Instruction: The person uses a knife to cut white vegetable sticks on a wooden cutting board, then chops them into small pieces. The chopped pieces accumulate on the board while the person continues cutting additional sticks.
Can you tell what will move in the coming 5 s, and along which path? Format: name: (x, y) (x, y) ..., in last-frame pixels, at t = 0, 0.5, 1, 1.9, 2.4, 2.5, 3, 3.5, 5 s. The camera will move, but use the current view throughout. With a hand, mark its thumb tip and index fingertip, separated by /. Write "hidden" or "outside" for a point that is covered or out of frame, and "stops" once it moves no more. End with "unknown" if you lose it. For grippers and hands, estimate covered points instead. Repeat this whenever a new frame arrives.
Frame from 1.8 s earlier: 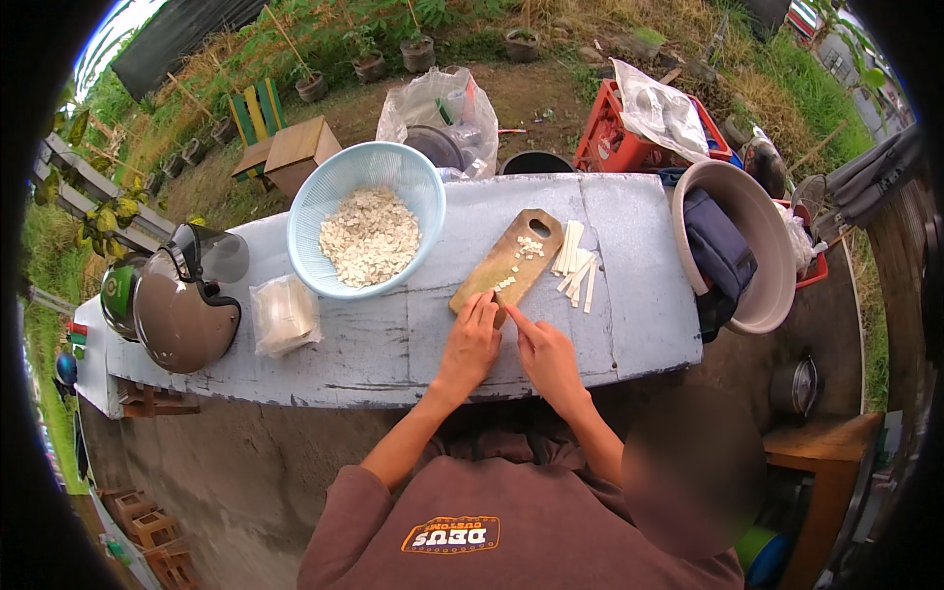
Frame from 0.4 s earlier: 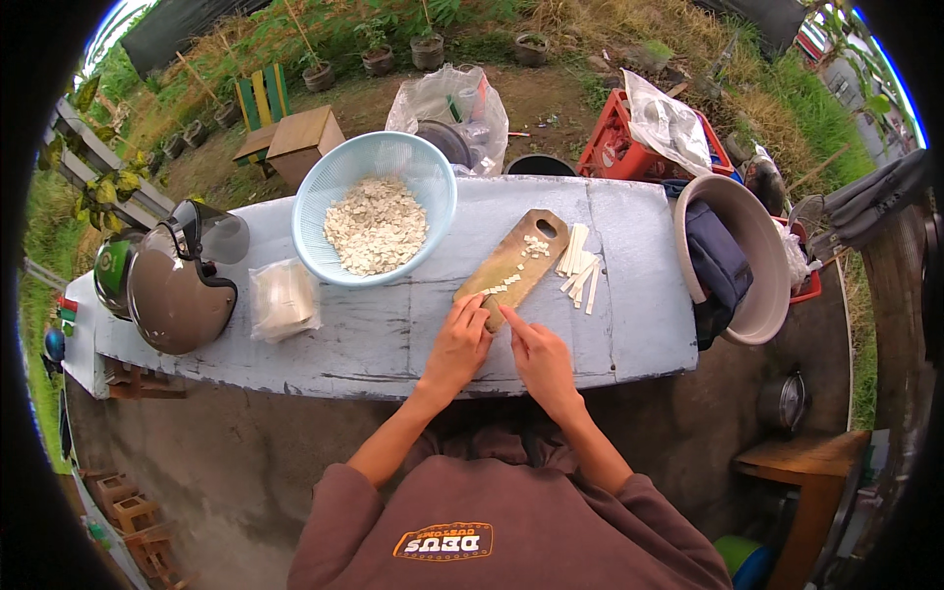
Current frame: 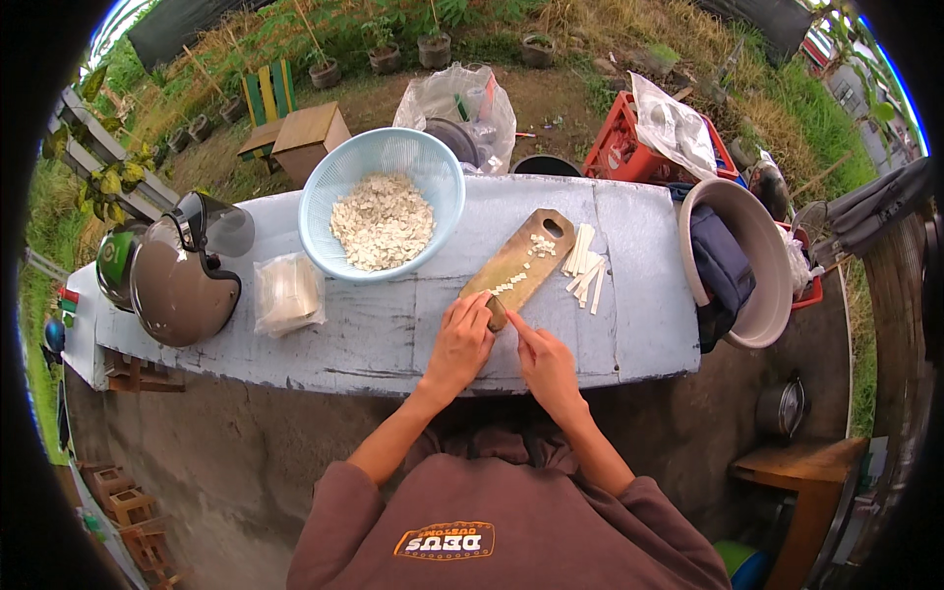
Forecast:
small knife with red handle: (504, 308) (496, 309) (491, 306) (490, 318) (545, 293) (540, 290) (531, 286) (540, 284) (582, 296)
bunch of chopped white vegetable pieces: (507, 283) (507, 283) (507, 283) (507, 283) (507, 283) (507, 283) (507, 283) (517, 274) (526, 262)
left hand: (486, 327)/(490, 307) (482, 329)/(486, 309) (479, 332)/(482, 307) (474, 337)/(476, 307) (483, 314)/(481, 295) (484, 307)/(480, 290) (497, 296)/(492, 274) (515, 289)/(510, 267) (510, 278)/(510, 260)
right hand: (520, 340)/(510, 311) (513, 339)/(502, 311) (503, 332)/(493, 304) (508, 347)/(496, 318) (550, 313)/(548, 287) (548, 310)/(544, 285) (536, 310)/(533, 281) (546, 308)/(542, 281) (582, 316)/(585, 289)

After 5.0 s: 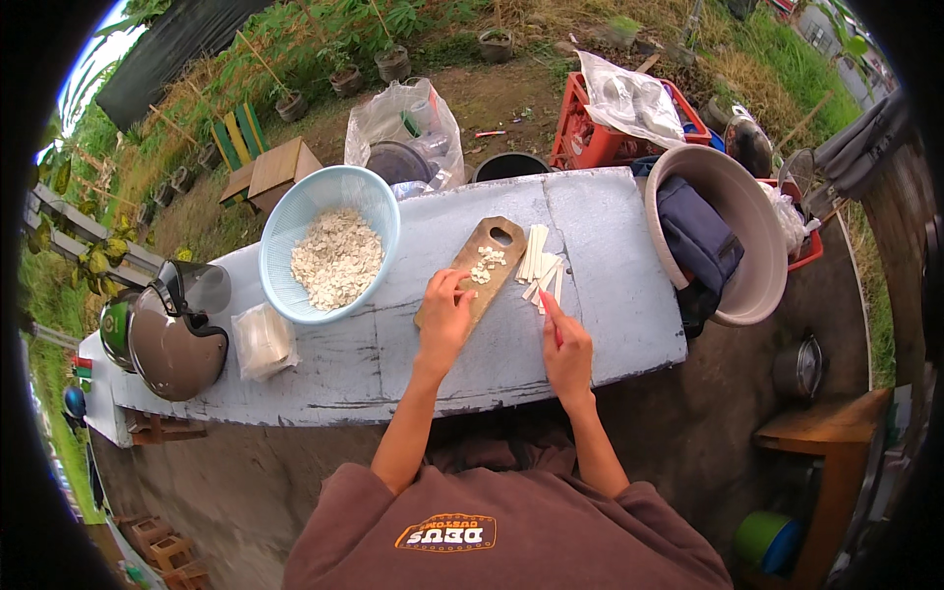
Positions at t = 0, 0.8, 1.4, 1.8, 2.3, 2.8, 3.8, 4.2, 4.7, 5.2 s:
small knife with red handle: (544, 299) (541, 299) (541, 299) (581, 291) (570, 285) (571, 286) (498, 304) stops
white vegetable stick: hidden hidden hidden hidden (523, 276) (472, 296) stops
bunch of chopped white vegetable pieces: (479, 274) (485, 260) (496, 262) (485, 264) stops
left hand: (470, 292)/(467, 274) (483, 276)/(482, 249) (492, 276)/(497, 258) (536, 287)/(531, 271) (531, 274)/(527, 271) (448, 304)/(445, 307) (482, 300)/(478, 294) stops
right hand: (548, 320)/(546, 292) (547, 321)/(547, 295) (547, 319)/(545, 292) (583, 313)/(585, 286) (573, 306)/(573, 279) (575, 306)/(572, 278) (510, 327)/(501, 301) stops

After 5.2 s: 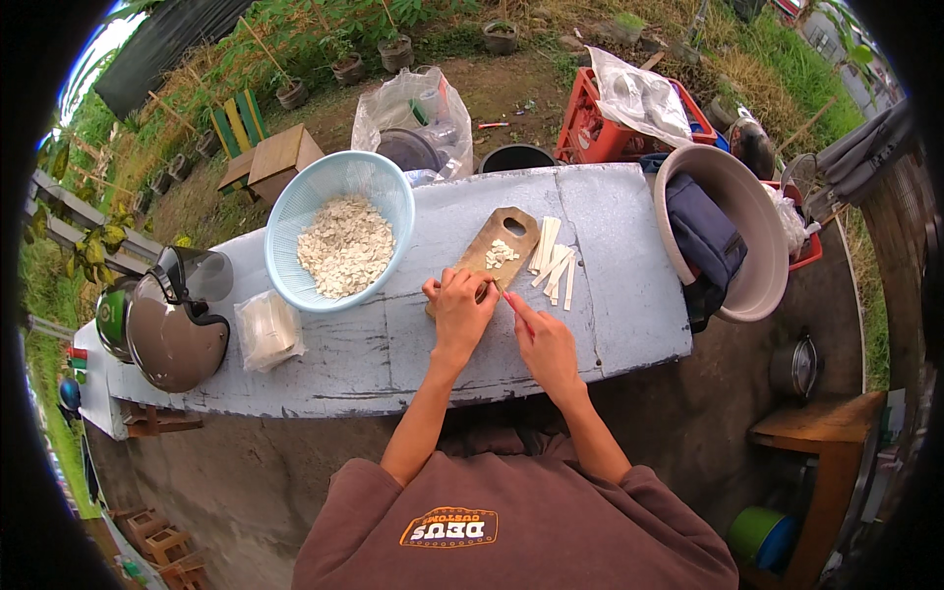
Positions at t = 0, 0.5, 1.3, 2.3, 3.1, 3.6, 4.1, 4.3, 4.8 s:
white vegetable stick: (482, 288) (475, 287) (471, 289) (471, 288) (470, 289) (465, 294) stops
left hand: (493, 287)/(490, 282) (483, 288)/(479, 288) (479, 289)/(474, 290) (477, 290)/(472, 290) (475, 291)/(469, 292) (471, 296)/(466, 295) (471, 292)/(466, 293) stops

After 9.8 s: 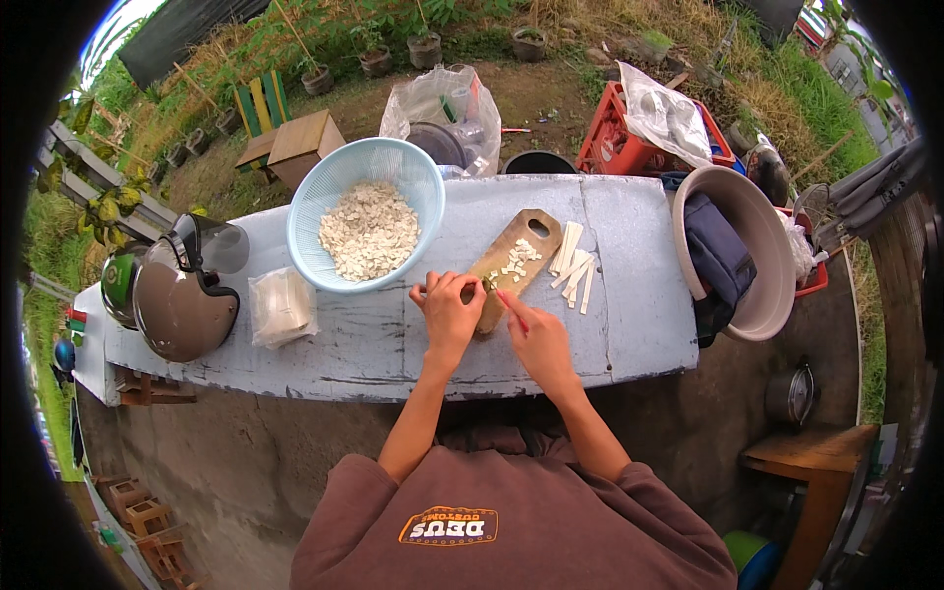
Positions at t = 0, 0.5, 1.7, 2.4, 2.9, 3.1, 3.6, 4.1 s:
small knife with red handle: (499, 295) (497, 297) (498, 298) (501, 303) (493, 301) (503, 308) (560, 300) (590, 290)
left hand: (478, 286)/(475, 285) (480, 287)/(477, 283) (478, 291)/(474, 286) (480, 293)/(476, 292) (482, 317)/(479, 295) (484, 316)/(480, 289) (506, 301)/(498, 262) (535, 251)/(547, 227)
right hand: (510, 315)/(501, 291) (506, 318)/(498, 292) (506, 318)/(499, 293) (512, 325)/(504, 301) (504, 322)/(494, 297) (514, 329)/(504, 306) (564, 318)/(562, 293) (593, 309)/(594, 286)

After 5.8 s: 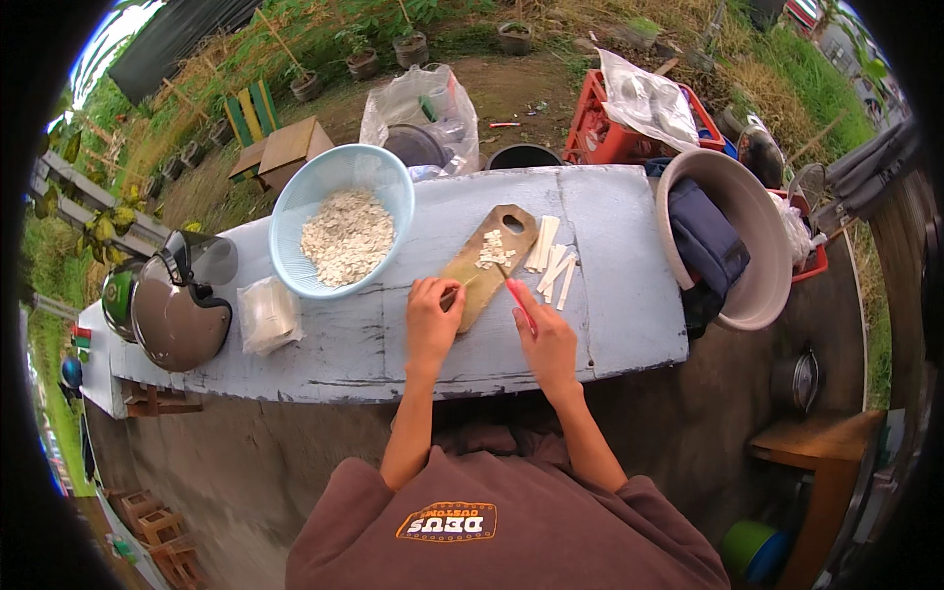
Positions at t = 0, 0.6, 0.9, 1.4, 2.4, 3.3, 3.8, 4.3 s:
small knife with red handle: (512, 288) (492, 290) stops
white vegetable stick: (454, 289) (470, 288) stops
right hand: (520, 313)/(521, 278) (503, 322)/(495, 289) stops

